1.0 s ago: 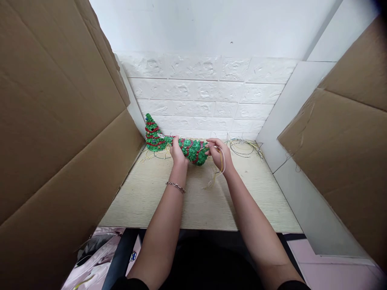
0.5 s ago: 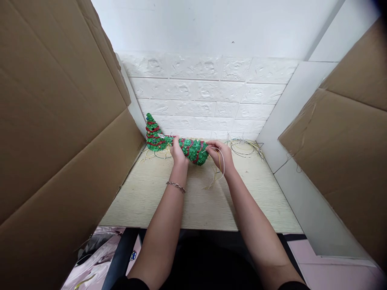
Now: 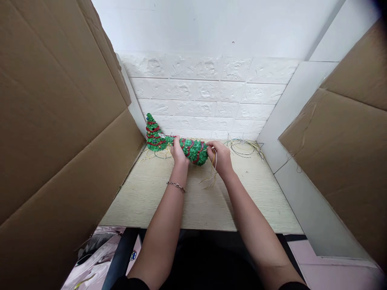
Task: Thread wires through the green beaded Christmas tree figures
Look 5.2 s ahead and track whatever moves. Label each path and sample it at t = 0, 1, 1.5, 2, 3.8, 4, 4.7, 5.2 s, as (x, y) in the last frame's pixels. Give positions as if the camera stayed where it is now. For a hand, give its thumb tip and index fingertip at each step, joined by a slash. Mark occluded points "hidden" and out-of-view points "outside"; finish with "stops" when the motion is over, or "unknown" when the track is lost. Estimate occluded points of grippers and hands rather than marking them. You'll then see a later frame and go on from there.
bunch of yellow and white wires: (214, 166) (208, 169) (210, 171) (216, 172) (209, 164) (206, 151) (206, 166) (210, 155)
left hand: (179, 136)/(180, 138) (180, 135)/(180, 139) (179, 135)/(180, 138) (182, 133)/(182, 136) (173, 135)/(176, 135) (173, 137)/(180, 136) (177, 136)/(182, 136) (169, 139)/(174, 137)
right hand: (209, 148)/(204, 146) (207, 151)/(203, 154) (199, 152)/(200, 154) (202, 148)/(200, 139) (211, 141)/(208, 157) (210, 143)/(206, 146) (203, 151)/(203, 156) (220, 142)/(221, 148)

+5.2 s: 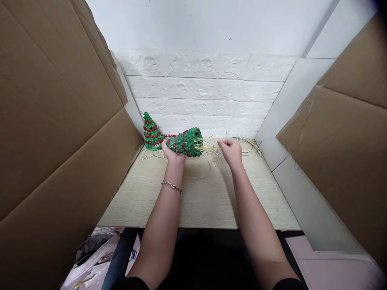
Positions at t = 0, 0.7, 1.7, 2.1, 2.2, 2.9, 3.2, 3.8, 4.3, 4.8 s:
green beaded tree with star topper: (187, 143) (187, 145) (229, 142) (255, 148) (258, 147) (259, 145) (253, 145) stops
bunch of yellow and white wires: (208, 154) (209, 161) (214, 176) (248, 181) (254, 178) (244, 171) stops
left hand: (166, 138)/(172, 136) (168, 135)/(173, 133) (238, 119)/(232, 122) (270, 130)/(261, 134) (272, 130)/(263, 134) (268, 137)/(258, 124) (246, 140)/(248, 135) (236, 140)/(236, 144) (115, 141)/(121, 149) (134, 151)/(134, 155)
right hand: (218, 141)/(219, 147) (230, 135)/(227, 131) (209, 161)/(210, 159) (248, 170)/(248, 167) (256, 173)/(253, 167) (209, 176)/(208, 173) (210, 164)/(209, 166) (174, 196)/(176, 194) (145, 259)/(151, 219) (150, 235)/(145, 219)

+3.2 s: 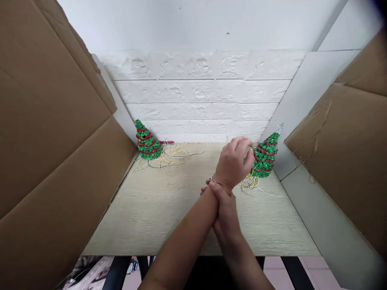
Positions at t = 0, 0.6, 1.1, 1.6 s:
left hand: (252, 151)/(254, 145) (241, 158)/(241, 162) (86, 168)/(92, 181) (122, 168)/(121, 174)
right hand: (210, 182)/(209, 182) (167, 227)/(171, 221) outside/(138, 264) (139, 279)/(132, 259)

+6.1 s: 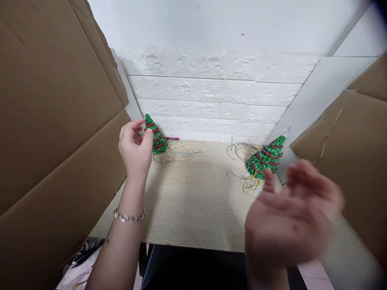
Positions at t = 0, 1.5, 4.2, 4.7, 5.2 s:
green beaded tree without topper: (156, 137) (204, 146) (210, 157) stops
dark green wire: hidden hidden hidden (162, 141) (156, 113)
left hand: (149, 131)/(144, 123) (208, 149)/(197, 132) (171, 138)/(170, 139) (168, 132)/(167, 134) (135, 86)/(136, 87)

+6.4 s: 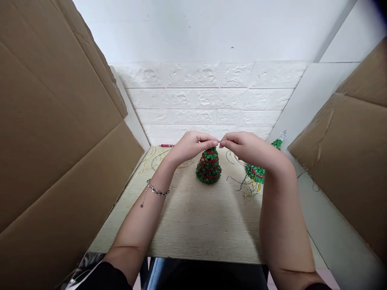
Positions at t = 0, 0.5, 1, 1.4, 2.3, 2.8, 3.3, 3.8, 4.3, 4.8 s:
dark green wire: (245, 165) (251, 172) (246, 172) (249, 173) (251, 172) (251, 175) (245, 175) (239, 172) (240, 173) (236, 169)
left hand: (218, 144)/(221, 145) (213, 153)/(215, 153) (214, 149)/(215, 152) (208, 155)/(214, 155) (214, 150)/(211, 154) (202, 155)/(198, 160) (204, 160)/(198, 163) (204, 159)/(200, 163) (207, 152)/(207, 155) (208, 152)/(208, 154)
right hand: (225, 143)/(221, 151) (230, 143)/(223, 147) (224, 144)/(218, 148) (225, 143)/(224, 150) (224, 147)/(221, 151) (230, 148)/(229, 152) (226, 147)/(225, 150) (221, 147)/(220, 152) (220, 149)/(214, 144) (227, 155)/(228, 160)

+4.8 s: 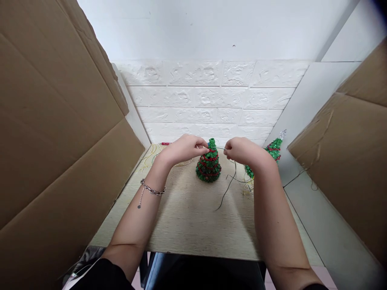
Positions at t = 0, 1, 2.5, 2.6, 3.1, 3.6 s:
dark green wire: (235, 168) (239, 167) (249, 173) (248, 173) (235, 152) (223, 146)
left hand: (208, 150)/(208, 152) (215, 146)/(215, 149) (220, 146)/(220, 148) (219, 146)/(217, 148) (223, 146)/(224, 145) (220, 147)/(219, 149)
right hand: (227, 153)/(228, 158) (227, 145)/(217, 136) (238, 149)/(228, 146) (239, 154)/(233, 154) (241, 144)/(236, 151) (230, 145)/(227, 150)

